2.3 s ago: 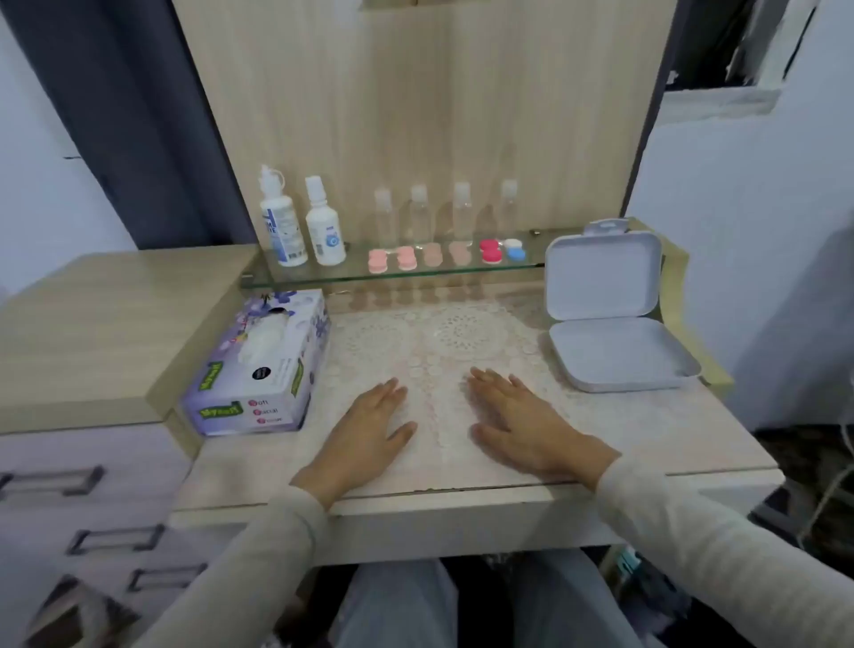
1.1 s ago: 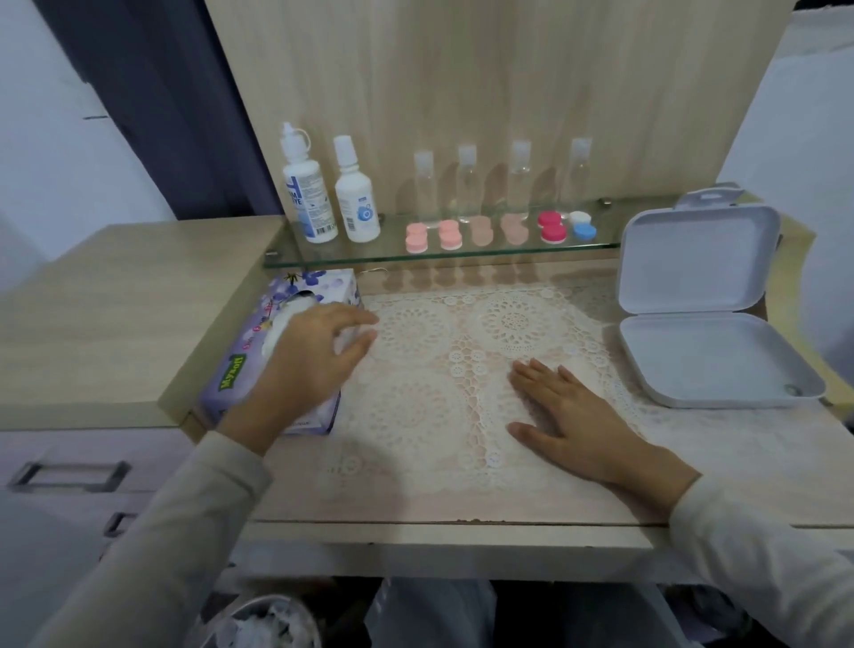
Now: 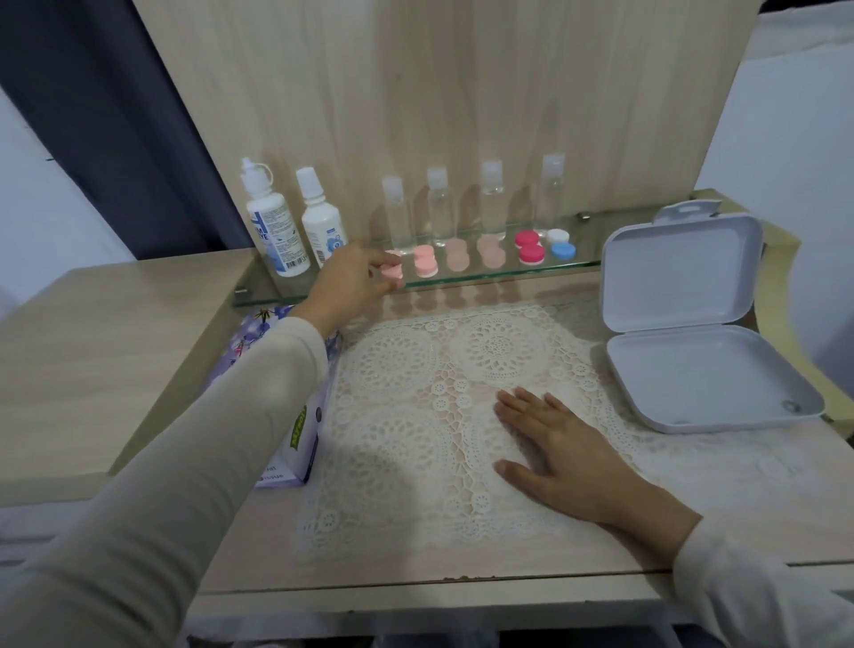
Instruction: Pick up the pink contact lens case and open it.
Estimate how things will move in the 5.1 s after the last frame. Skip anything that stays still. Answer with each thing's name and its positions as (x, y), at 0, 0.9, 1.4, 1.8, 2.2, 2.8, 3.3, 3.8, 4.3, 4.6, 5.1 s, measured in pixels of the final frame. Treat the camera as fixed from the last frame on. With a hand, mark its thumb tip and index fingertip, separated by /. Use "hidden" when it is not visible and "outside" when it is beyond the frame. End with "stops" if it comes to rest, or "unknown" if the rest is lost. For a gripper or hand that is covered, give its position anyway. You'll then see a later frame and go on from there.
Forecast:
white contact lens case base: (392, 271) (466, 410) (470, 443) (483, 454) stops
pink lens case cap: (391, 271) (451, 409) (454, 435) (468, 445) (471, 450) (469, 448) (469, 448) (469, 447) (427, 465) (436, 464) (436, 464)
pink lens case cap: (391, 258) (476, 394) (483, 433) (498, 445) stops
left hand: (402, 279)/(397, 256) (459, 421)/(465, 390) (465, 448)/(462, 406) (470, 453)/(483, 422) (468, 454)/(481, 427) (488, 459)/(469, 437) (480, 463)/(471, 417) (472, 454)/(481, 420) (445, 477)/(440, 436) (481, 464)/(474, 436) (480, 463)/(474, 444)
right hand: (499, 463)/(488, 395) (497, 470)/(489, 395) (501, 456)/(506, 398) (493, 452)/(482, 437) (496, 459)/(487, 439) (494, 461)/(481, 439) (493, 460)/(482, 438) (492, 459)/(481, 440) (493, 457)/(480, 437) (491, 458)/(481, 436) (483, 456)/(504, 450)

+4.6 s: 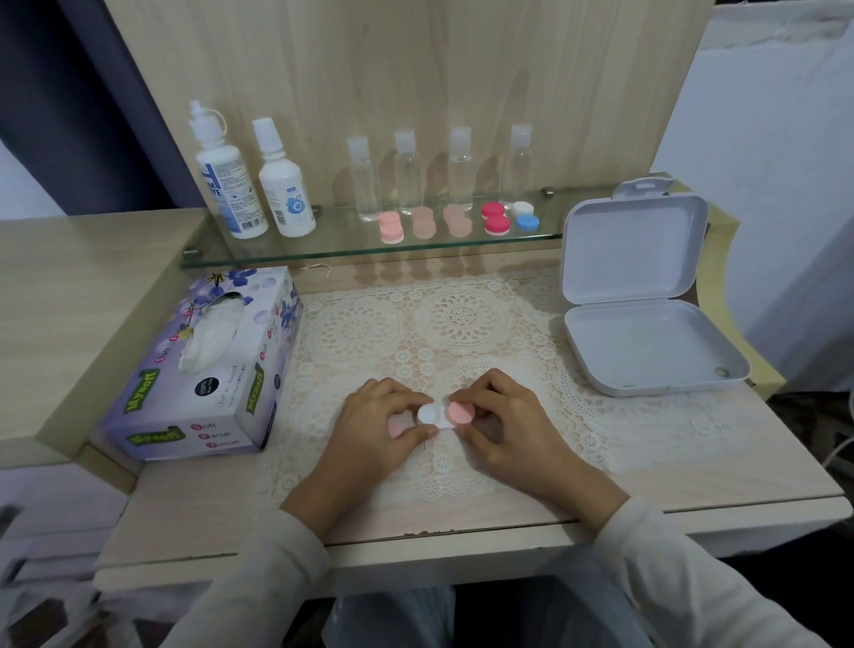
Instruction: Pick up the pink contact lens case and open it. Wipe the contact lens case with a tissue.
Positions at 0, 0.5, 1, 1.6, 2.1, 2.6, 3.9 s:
pink lens case cap: (460, 413) (458, 414) (458, 416) (456, 417) (457, 415) (491, 397) (499, 422)
right hand: (452, 422)/(443, 401) (445, 420)/(465, 414) (455, 429)/(450, 415) (452, 426)/(446, 390) (446, 419)/(463, 400) (487, 401)/(486, 384) (465, 416)/(467, 396)

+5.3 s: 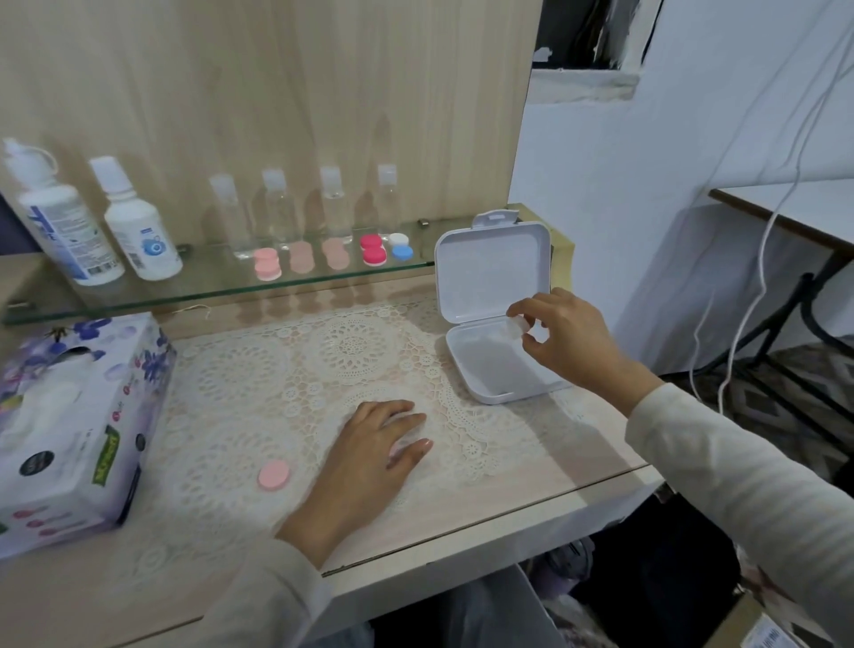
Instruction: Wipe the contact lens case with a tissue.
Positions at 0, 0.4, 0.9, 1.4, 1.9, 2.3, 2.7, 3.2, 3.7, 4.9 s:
white contact lens case base: (531, 329) (532, 329) (526, 331) (350, 425) (322, 456) stops
white tissue: (48, 401) (48, 401) (48, 401) (48, 401) (48, 401) (48, 401) (57, 384) (27, 405) (150, 363) (280, 442)
left hand: (432, 438)/(428, 406) (429, 442)/(429, 407) (434, 432)/(427, 404) (280, 435)/(281, 425) (254, 456)/(258, 422) (80, 382)/(90, 370) (58, 394)/(65, 382) (18, 367)/(34, 370) (148, 326)/(147, 332) (273, 410)/(276, 410)
right hand: (525, 333)/(511, 316) (524, 334)/(510, 317) (527, 337)/(525, 322) (358, 425)/(358, 408) (321, 472)/(332, 417) (319, 477)/(333, 416) (318, 478)/(333, 415) (319, 479)/(332, 414) (331, 428)/(339, 397) (310, 444)/(310, 434)

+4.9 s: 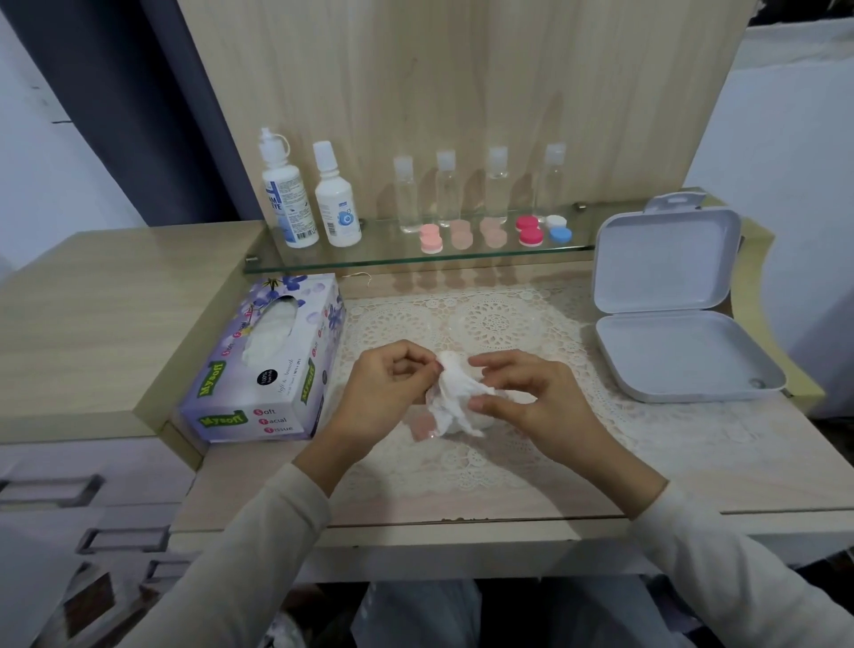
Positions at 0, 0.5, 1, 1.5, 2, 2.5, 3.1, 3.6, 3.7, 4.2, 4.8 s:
white contact lens case base: (467, 418) (467, 418) (467, 418) (467, 418) (478, 413) (483, 412) stops
white tissue: (455, 393) (465, 398) (471, 399) (449, 401) (455, 404) (461, 427) (459, 418) (460, 408) (458, 404) stops
left hand: (436, 367)/(441, 367) (458, 376)/(466, 371) (486, 398)/(474, 367) (431, 394)/(437, 393) (446, 379)/(455, 368) (454, 411)/(458, 407) (483, 432)/(473, 416) (469, 434)/(467, 421) (464, 426)/(467, 422) (458, 420)/(467, 416) (460, 418)/(468, 420)
right hand: (467, 402)/(469, 393) (470, 391)/(481, 386) (477, 389)/(499, 369) (482, 391)/(492, 377) (480, 414)/(470, 395) (485, 418)/(483, 403) (485, 424)/(481, 406) stops

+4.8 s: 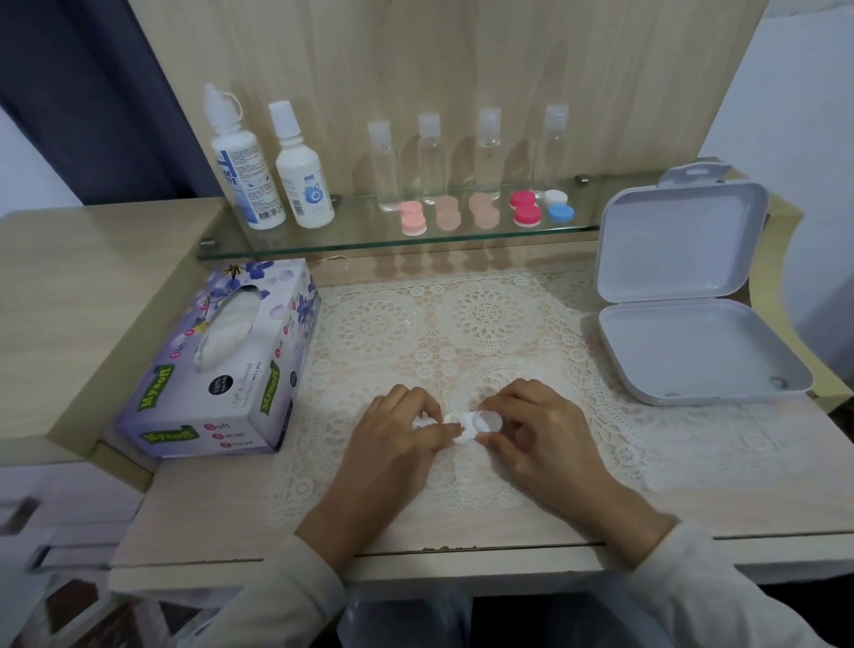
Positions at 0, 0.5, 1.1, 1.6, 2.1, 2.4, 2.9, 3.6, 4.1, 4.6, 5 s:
white tissue: (432, 425) (447, 432) (461, 436) (478, 465) (536, 452) (584, 389) (503, 423) (498, 429) stops
left hand: (446, 428)/(455, 427) (452, 433)/(451, 429) (450, 427)/(457, 422) (479, 432)/(477, 422) (469, 447)/(460, 409) (466, 441)/(462, 410) (468, 444)/(462, 419) stops
right hand: (477, 435)/(475, 413) (476, 436)/(473, 414) (480, 425)/(473, 396) (496, 439)/(504, 435) (532, 415)/(545, 422) (582, 340)/(595, 343) (499, 425)/(498, 422) (491, 440)/(488, 432) (492, 435)/(492, 434) (493, 431)/(489, 428) (490, 438)/(489, 435)

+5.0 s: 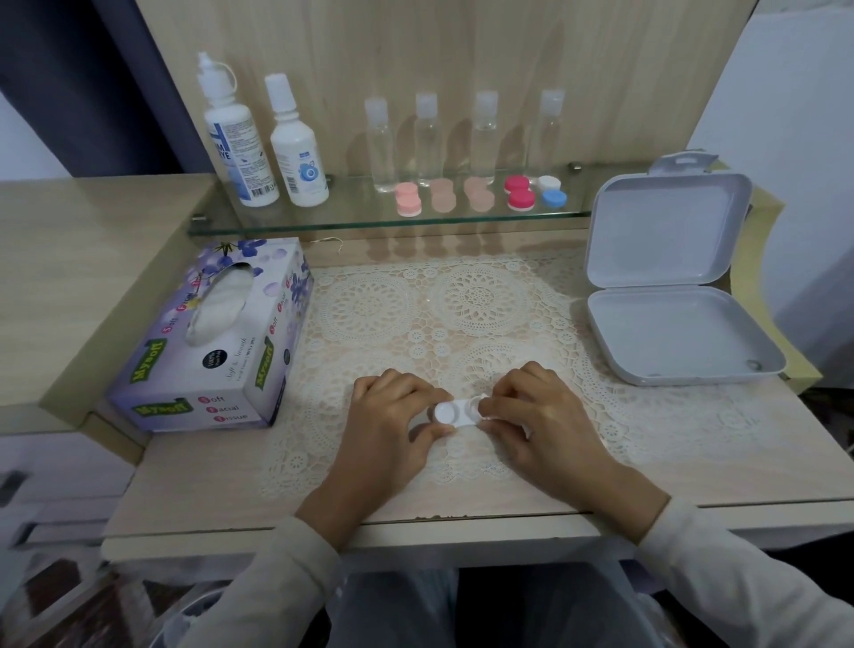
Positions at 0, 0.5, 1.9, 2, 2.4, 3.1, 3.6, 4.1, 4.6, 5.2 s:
white contact lens case base: (460, 413) (452, 390) (479, 362) (487, 365) (484, 385) (477, 394) (473, 391) (473, 376) (454, 378) (458, 379)
white tissue: (484, 408) (505, 389) (455, 401) (434, 408) (433, 428) (425, 452) (425, 447) (432, 440) (496, 402) (514, 415)
left hand: (458, 423)/(452, 402) (448, 397)/(442, 382) (441, 382)/(437, 378) (445, 379)/(444, 371) (454, 386)/(450, 381) (459, 399)/(476, 375) (465, 400)/(470, 372) (474, 392)/(469, 361) (450, 372)/(456, 356) (445, 372)/(457, 340)
right hand: (482, 414)/(480, 412) (508, 390)/(499, 379) (495, 376)/(490, 361) (500, 378)/(497, 365) (496, 382)/(490, 369) (489, 386)/(481, 374) (485, 384)/(477, 370) (458, 395)/(471, 362) (502, 400)/(500, 390) (483, 393)/(499, 389)

